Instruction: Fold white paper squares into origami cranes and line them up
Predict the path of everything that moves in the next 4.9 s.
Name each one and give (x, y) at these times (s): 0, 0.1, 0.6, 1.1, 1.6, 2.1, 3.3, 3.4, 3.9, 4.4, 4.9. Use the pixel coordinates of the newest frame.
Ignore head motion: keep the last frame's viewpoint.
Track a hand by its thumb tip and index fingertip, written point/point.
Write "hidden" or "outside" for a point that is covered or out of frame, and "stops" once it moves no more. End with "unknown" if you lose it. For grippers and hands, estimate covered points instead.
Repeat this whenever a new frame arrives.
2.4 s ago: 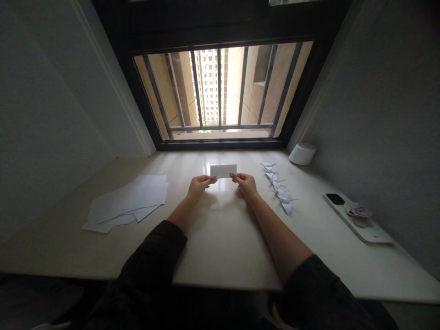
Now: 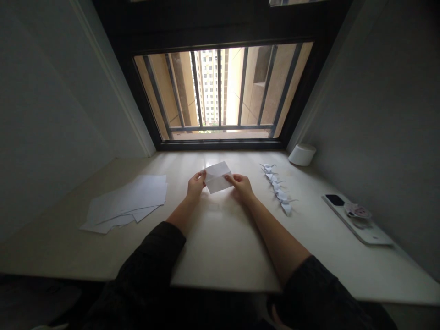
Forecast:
folded white paper square: (218, 178) (219, 178) (227, 181) (225, 180) (220, 176) stops
left hand: (206, 170)/(208, 173) (207, 171)/(208, 173) (217, 179)/(217, 174) (216, 179)/(218, 176) (215, 177)/(215, 176) (215, 178)/(216, 177) (215, 177)/(215, 177) (217, 179)/(216, 176) (216, 178)/(216, 175) (218, 178)/(219, 176) (215, 176)/(217, 174)
right hand: (227, 176)/(228, 185) (228, 175)/(230, 184) (235, 171)/(233, 172) (231, 173)/(229, 172) (223, 181)/(223, 173) (224, 181)/(224, 173) (220, 182)/(223, 172) (220, 182)/(223, 173) (218, 184)/(220, 175) (219, 184)/(218, 176) (220, 182)/(219, 179)

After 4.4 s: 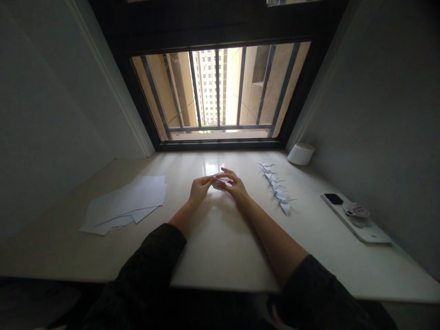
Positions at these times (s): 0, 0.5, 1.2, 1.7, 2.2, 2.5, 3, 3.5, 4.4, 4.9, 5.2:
left hand: (217, 179)/(218, 176) (214, 176)/(216, 174) (218, 181)/(219, 179) (217, 181)/(218, 182) (217, 180)/(218, 181) (220, 183)/(220, 186) (220, 182)/(220, 185) (219, 183)/(219, 185) (219, 183)/(218, 186) (221, 183)/(222, 186) (220, 181)/(220, 183)
right hand: (218, 184)/(217, 176) (219, 183)/(218, 179) (224, 178)/(225, 173) (224, 177)/(223, 174) (223, 177)/(223, 175) (223, 177)/(223, 174) (222, 180)/(223, 184) (222, 182)/(226, 187) (222, 178)/(222, 182) (227, 176)/(227, 181) (227, 176)/(227, 180)

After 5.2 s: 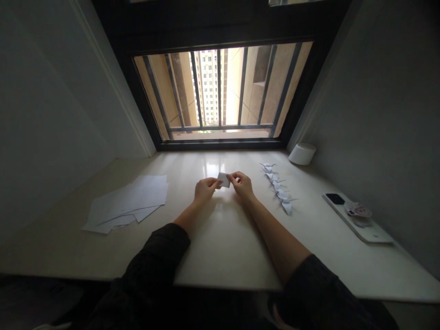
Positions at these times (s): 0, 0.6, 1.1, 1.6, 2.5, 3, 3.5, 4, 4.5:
left hand: (222, 181)/(222, 183) (218, 182)/(217, 184) (219, 182)/(218, 184) (219, 182)/(217, 184) (221, 183)/(221, 185) (220, 181)/(220, 186) (213, 179)/(213, 187) (214, 176)/(214, 172) (221, 183)/(219, 174)
right hand: (228, 175)/(228, 179) (221, 183)/(222, 180) (223, 181)/(223, 180) (230, 173)/(224, 173) (223, 183)/(225, 185) (226, 178)/(224, 183) (225, 180)/(225, 171) (223, 184)/(221, 176) (223, 181)/(222, 175)

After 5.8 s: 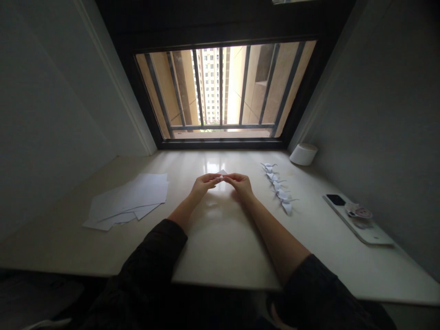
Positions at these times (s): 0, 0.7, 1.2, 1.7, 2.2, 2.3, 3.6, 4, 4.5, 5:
left hand: (220, 180)/(221, 176) (218, 176)/(217, 175) (218, 176)/(214, 175) (217, 175)/(214, 177) (217, 175)/(213, 177) (217, 175)/(214, 177) (218, 175)/(215, 177) (218, 176)/(216, 177) (218, 175)/(207, 176) (220, 177)/(211, 176)

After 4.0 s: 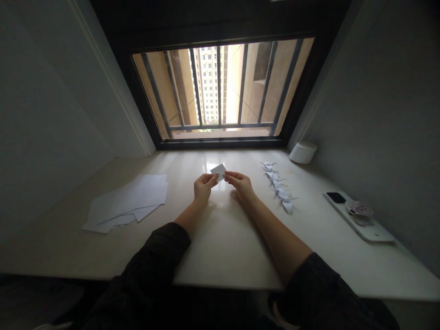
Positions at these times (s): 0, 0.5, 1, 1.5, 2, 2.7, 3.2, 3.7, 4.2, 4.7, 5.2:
left hand: (218, 176)/(215, 177) (217, 175)/(207, 177) (220, 177)/(211, 176) (214, 173)/(207, 176) (211, 173)/(206, 173) (217, 176)/(218, 179) (213, 174)/(214, 176) (220, 180)/(218, 185) (216, 176)/(214, 169) (217, 176)/(218, 172) (219, 179)/(219, 173)

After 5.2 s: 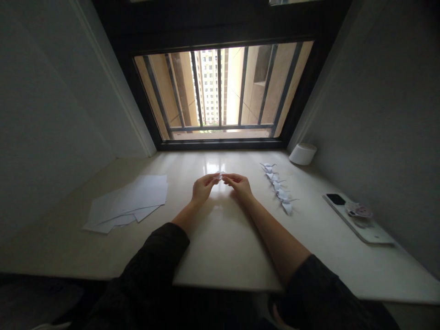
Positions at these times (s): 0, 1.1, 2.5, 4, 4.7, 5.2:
left hand: (219, 180)/(219, 174) (221, 182)/(220, 173) (219, 178)/(218, 173) (217, 177)/(217, 173) (219, 179)/(217, 172) (218, 177)/(211, 168)

